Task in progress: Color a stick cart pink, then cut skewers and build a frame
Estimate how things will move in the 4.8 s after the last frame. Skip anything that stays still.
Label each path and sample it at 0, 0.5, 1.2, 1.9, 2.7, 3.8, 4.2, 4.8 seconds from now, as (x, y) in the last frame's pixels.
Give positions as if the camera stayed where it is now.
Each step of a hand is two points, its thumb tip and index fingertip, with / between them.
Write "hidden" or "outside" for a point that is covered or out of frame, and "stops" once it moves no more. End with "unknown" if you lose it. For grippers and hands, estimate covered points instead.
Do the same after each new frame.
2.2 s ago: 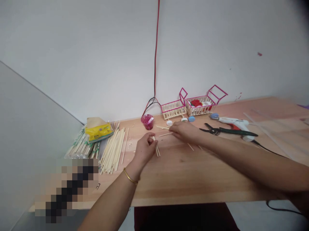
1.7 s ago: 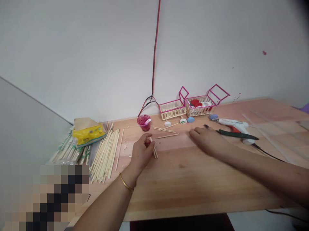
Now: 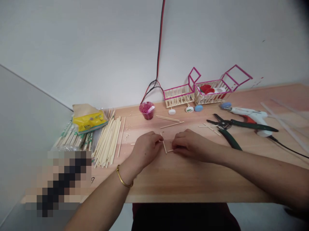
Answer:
left hand: (160, 142)/(163, 140) (165, 149)/(169, 154) (165, 150)/(169, 154) (167, 151)/(169, 155) (167, 151)/(169, 155) (149, 126)/(147, 134) (156, 130)/(153, 136) (157, 137)/(159, 137)
right hand: (175, 149)/(176, 152) (175, 150)/(175, 154) (174, 151)/(175, 155) (187, 136)/(186, 138) (186, 149)/(185, 151) (185, 150)/(185, 152) (184, 150)/(184, 150) (175, 125)/(175, 127)

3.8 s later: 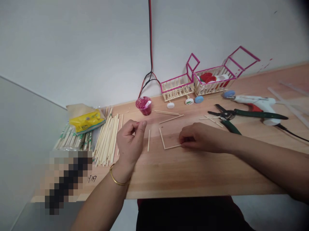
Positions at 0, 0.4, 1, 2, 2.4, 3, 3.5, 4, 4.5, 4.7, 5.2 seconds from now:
long wooden stick: (179, 146) (180, 146) (182, 144) (182, 144) (182, 144) (182, 144) (182, 144) (182, 144) (182, 144) (182, 144) (189, 142)
long wooden stick: (171, 119) (171, 119) (172, 120) (175, 132) (179, 130) stops
short wooden stick: (214, 121) (214, 121) hidden hidden hidden (213, 121) (201, 124) (201, 132) (200, 135) (199, 136) (197, 136)
left hand: (145, 123)/(143, 131) (153, 126)/(150, 133) (155, 134)/(157, 133) (159, 137)/(160, 139) (158, 136)/(159, 137) (165, 137)/(165, 137) (165, 138)/(166, 138) (170, 137)/(170, 139) (182, 140)/(182, 141) (182, 140)/(182, 141) (186, 146)/(183, 147)
right hand: (184, 145)/(185, 147) (184, 145)/(184, 145) (173, 120)/(175, 121) (177, 130)/(176, 133) (191, 116)/(187, 118) (215, 120)/(219, 125) (204, 128)/(209, 131) (199, 130)/(200, 129) (200, 137)/(201, 136) (200, 137)/(200, 137) (197, 136)/(197, 136)

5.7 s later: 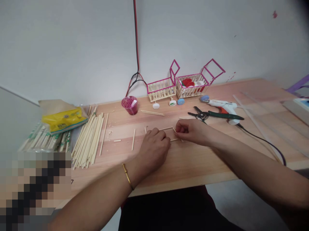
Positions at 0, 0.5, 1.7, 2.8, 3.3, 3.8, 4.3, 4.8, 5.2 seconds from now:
long wooden stick: (172, 140) (164, 143) (164, 143) (164, 143) (164, 143) (164, 143) (165, 142) (168, 141) (168, 141)
left hand: (168, 143)/(166, 146) (154, 127)/(156, 125) (143, 120)/(145, 121) (145, 122)/(146, 124) (147, 124)/(148, 126) (147, 124)/(148, 126) (159, 137)/(162, 130) (164, 143)/(165, 134) (164, 143)/(166, 135)
right hand: (178, 135)/(179, 134) (182, 130)/(187, 133) (178, 134)/(181, 137) (180, 133)/(185, 136) (179, 131)/(183, 135) (178, 131)/(183, 135) (179, 131)/(183, 136) (176, 131)/(180, 135) (176, 131)/(180, 135)

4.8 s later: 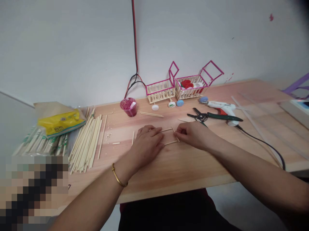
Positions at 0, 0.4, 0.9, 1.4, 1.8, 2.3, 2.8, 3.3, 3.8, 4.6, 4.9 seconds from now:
long wooden stick: (165, 130) (166, 130) (165, 131) (158, 133) stops
short wooden stick: (175, 135) (175, 135) (175, 135) (179, 132) (182, 130) (181, 128) (178, 127) (180, 131) (180, 131) (182, 120) (184, 117)
left hand: (163, 145)/(165, 136) (164, 145)/(165, 137) (161, 140)/(163, 133) (146, 125)/(147, 122) (144, 129)/(142, 135) (144, 131)/(141, 139) (143, 132)/(141, 140) (144, 132)/(141, 140) stops
right hand: (176, 133)/(180, 137) (175, 133)/(180, 137) (176, 133)/(180, 137) (184, 135)/(185, 136) (182, 132)/(185, 134) (182, 130)/(180, 126) (180, 129)/(177, 124) (180, 129)/(176, 120) (179, 129)/(175, 121) (183, 124)/(179, 116) (186, 121)/(183, 114)

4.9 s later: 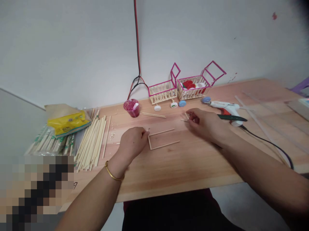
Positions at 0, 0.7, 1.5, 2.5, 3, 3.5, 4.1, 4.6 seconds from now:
short wooden stick: (150, 141) (149, 140) (150, 126) (152, 127) (142, 120) (142, 130) (151, 127) (153, 130)
short wooden stick: (186, 117) (181, 130) (159, 129) (154, 128) (147, 125) (154, 126) (152, 130) (154, 132)
left hand: (148, 132)/(145, 139) (149, 138)/(146, 143) (152, 126)/(154, 123) (153, 129)/(154, 130) (149, 123)/(149, 124) (148, 132)/(147, 129) (154, 126)/(154, 131) (156, 127)/(156, 130)
right hand: (189, 121)/(186, 114) (180, 128)/(177, 122) (160, 130)/(161, 134) (155, 130)/(155, 133) (157, 125)/(155, 127) (157, 132)/(158, 134) (151, 135)/(153, 138) (203, 127)/(207, 114)

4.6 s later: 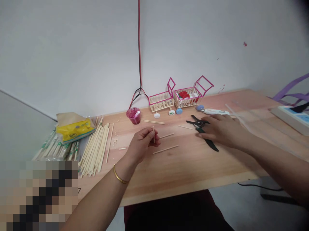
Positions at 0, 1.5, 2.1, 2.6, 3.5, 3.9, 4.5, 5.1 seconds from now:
short wooden stick: (154, 134) (152, 131) (153, 128) (154, 133) (148, 128) (149, 129) stops
short wooden stick: (154, 136) (152, 132) (154, 129) (155, 134) (149, 129) (150, 129) stops
right hand: (199, 132)/(201, 120) (153, 130)/(151, 130) (153, 127)/(153, 125) (154, 127)/(156, 126) (151, 130)/(150, 128) (150, 130)/(149, 129) (151, 130)/(151, 132) (151, 130)/(152, 131)

